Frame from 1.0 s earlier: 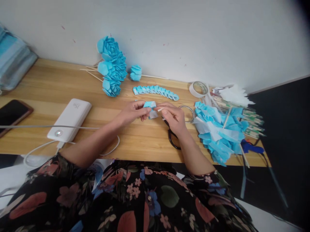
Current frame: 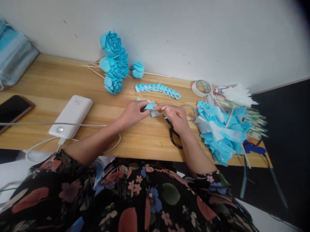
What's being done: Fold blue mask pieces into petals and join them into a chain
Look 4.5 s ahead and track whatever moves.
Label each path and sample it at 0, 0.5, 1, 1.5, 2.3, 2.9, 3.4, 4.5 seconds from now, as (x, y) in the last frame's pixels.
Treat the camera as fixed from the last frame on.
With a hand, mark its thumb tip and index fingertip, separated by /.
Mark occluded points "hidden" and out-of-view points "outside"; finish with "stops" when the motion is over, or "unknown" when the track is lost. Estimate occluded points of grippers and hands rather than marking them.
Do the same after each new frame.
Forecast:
small white tape strip: (165, 107) (165, 106) (164, 107) (168, 104) (163, 113) (163, 114) (161, 117) (163, 114)
left hand: (148, 111)/(147, 113) (152, 112)/(150, 113) (154, 111)/(150, 112) (153, 110)/(148, 112) (153, 109)/(150, 112) (152, 109)/(151, 112) (154, 106)/(150, 110) (153, 99)/(147, 107)
right hand: (165, 108)/(155, 113) (166, 107)/(156, 111) (164, 108)/(156, 112) (169, 104)/(162, 104) (165, 113)/(155, 112) (164, 115)/(156, 110) (162, 117)/(154, 114) (165, 114)/(156, 113)

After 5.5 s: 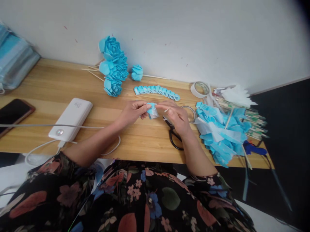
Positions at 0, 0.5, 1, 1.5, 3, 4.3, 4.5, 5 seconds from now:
small white tape strip: (167, 110) (169, 109) (166, 110) (161, 117) (159, 114) stops
left hand: (154, 106)/(148, 113) (155, 108)/(150, 114) (154, 106)/(148, 113) (150, 100)/(145, 109) (151, 104)/(147, 110) stops
right hand: (167, 111)/(155, 109) (170, 109)/(156, 109) (168, 110)/(156, 104) (162, 117)/(152, 114) (159, 114)/(152, 109) stops

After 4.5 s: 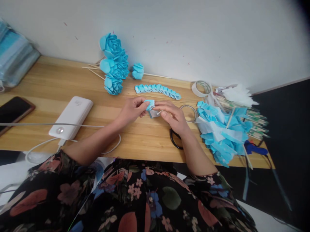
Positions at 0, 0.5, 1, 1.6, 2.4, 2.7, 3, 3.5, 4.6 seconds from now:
small white tape strip: (159, 113) (159, 112) (161, 111) (161, 111) (164, 110) (165, 109) (168, 109) (168, 107) (167, 109)
right hand: (159, 113)/(152, 111) (160, 112)/(152, 109) (161, 111)/(152, 107) (162, 111)/(152, 106) (164, 110)/(153, 107) (164, 109)/(154, 107) (168, 108)/(156, 108) (168, 107)/(156, 105) (165, 109)/(155, 110)

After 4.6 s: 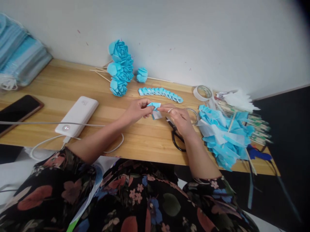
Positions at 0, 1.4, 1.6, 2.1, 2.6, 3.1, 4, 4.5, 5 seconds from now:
small white tape strip: (170, 110) (168, 108) (169, 106) (165, 106) (159, 110) (158, 110) hidden hidden hidden
right hand: (169, 110)/(158, 110) (167, 108)/(159, 110) (168, 107)/(159, 110) (168, 106)/(165, 107) (162, 109)/(159, 111) (160, 110)/(157, 112) (166, 110)/(164, 99) (162, 112)/(160, 101) (159, 113)/(158, 101)

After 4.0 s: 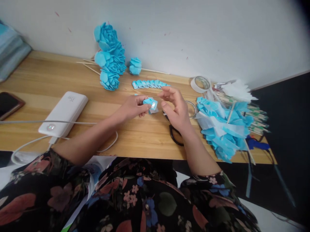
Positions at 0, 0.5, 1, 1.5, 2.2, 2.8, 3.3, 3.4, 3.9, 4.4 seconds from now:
left hand: (150, 108)/(148, 109) (152, 106)/(150, 108) (152, 107)/(148, 108) (154, 103)/(149, 107) (153, 107)/(148, 109) (149, 99)/(143, 102) (151, 100)/(146, 103) stops
right hand: (162, 103)/(160, 91) (158, 105)/(155, 93) (155, 106)/(153, 94) (156, 106)/(154, 93) (160, 99)/(157, 90) (167, 117)/(165, 115) (167, 113)/(166, 111) (169, 112)/(167, 109) (164, 112)/(166, 114) (166, 111)/(165, 114)

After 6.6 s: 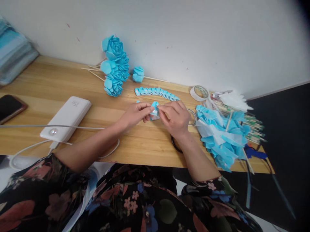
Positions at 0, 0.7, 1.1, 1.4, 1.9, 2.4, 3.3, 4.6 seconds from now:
right hand: (161, 108)/(156, 109) (163, 110)/(154, 104) (160, 107)/(158, 96) (157, 110)/(156, 96) (161, 107)/(159, 97) (163, 105)/(159, 96) (159, 109)/(157, 96) (158, 109)/(155, 99)

